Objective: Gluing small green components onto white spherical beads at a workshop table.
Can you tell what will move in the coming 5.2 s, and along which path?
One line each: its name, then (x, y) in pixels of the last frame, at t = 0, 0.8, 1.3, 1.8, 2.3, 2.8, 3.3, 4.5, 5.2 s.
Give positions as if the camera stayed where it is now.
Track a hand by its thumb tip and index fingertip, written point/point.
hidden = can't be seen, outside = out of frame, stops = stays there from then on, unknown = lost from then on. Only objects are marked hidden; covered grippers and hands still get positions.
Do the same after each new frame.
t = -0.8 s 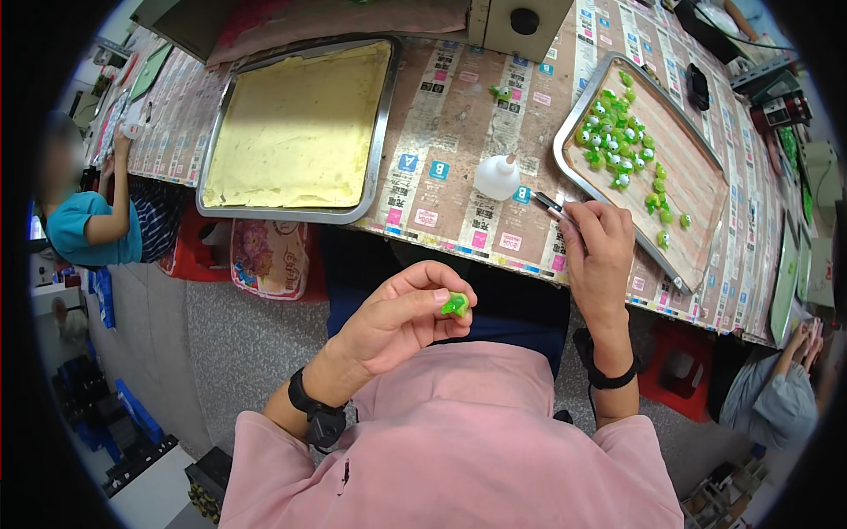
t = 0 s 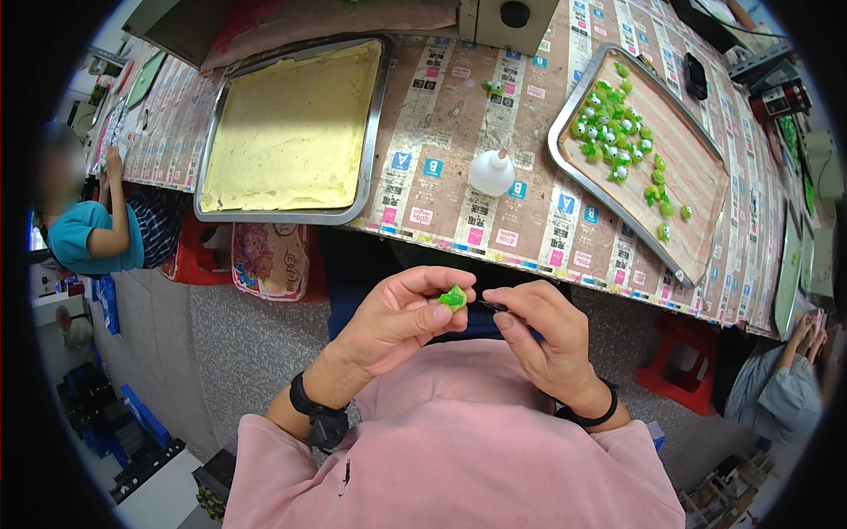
pink craft knife with black tip: (524, 325) (521, 344) (524, 346) hidden hidden hidden hidden (574, 233) (574, 233)
left hand: (445, 311)/(465, 277) (463, 318)/(471, 286) (464, 315)/(469, 285) (465, 311)/(465, 285) (461, 311)/(465, 284) (461, 310)/(465, 283) (458, 306)/(462, 277) (454, 308)/(461, 284) (439, 299)/(455, 272)
right hand: (500, 319)/(494, 291) (495, 327)/(482, 293) (495, 327)/(484, 291) (491, 327)/(478, 287) (490, 328)/(478, 286) (492, 328)/(479, 288) (519, 299)/(513, 263) (484, 297)/(484, 288) (475, 291)/(478, 284)

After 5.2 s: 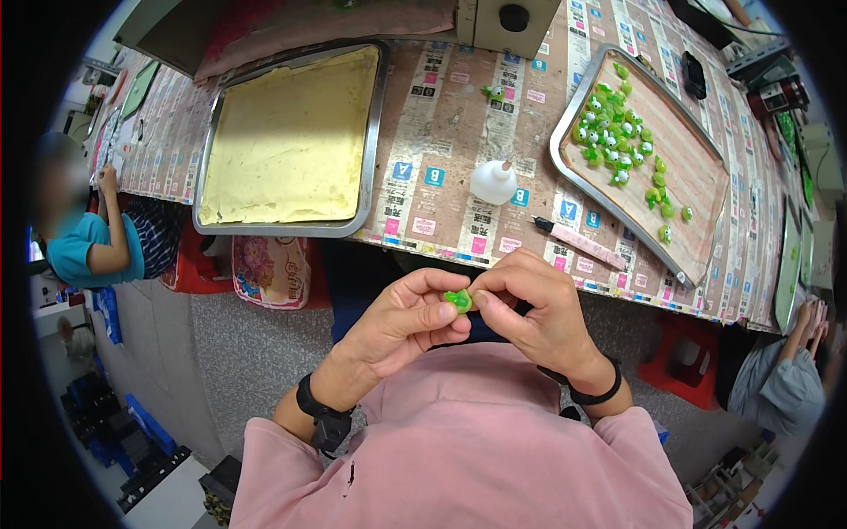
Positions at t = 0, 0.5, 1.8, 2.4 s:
small green toy with white bead: (458, 300) (437, 285) stops
white plastic glue bottle: (494, 181) (494, 181) (537, 313) (530, 315)
left hand: (445, 309)/(459, 282) (434, 298)/(441, 268) stops
right hand: (480, 300)/(483, 294) (500, 212)/(522, 164) (508, 331)/(538, 292) (504, 334)/(531, 293)

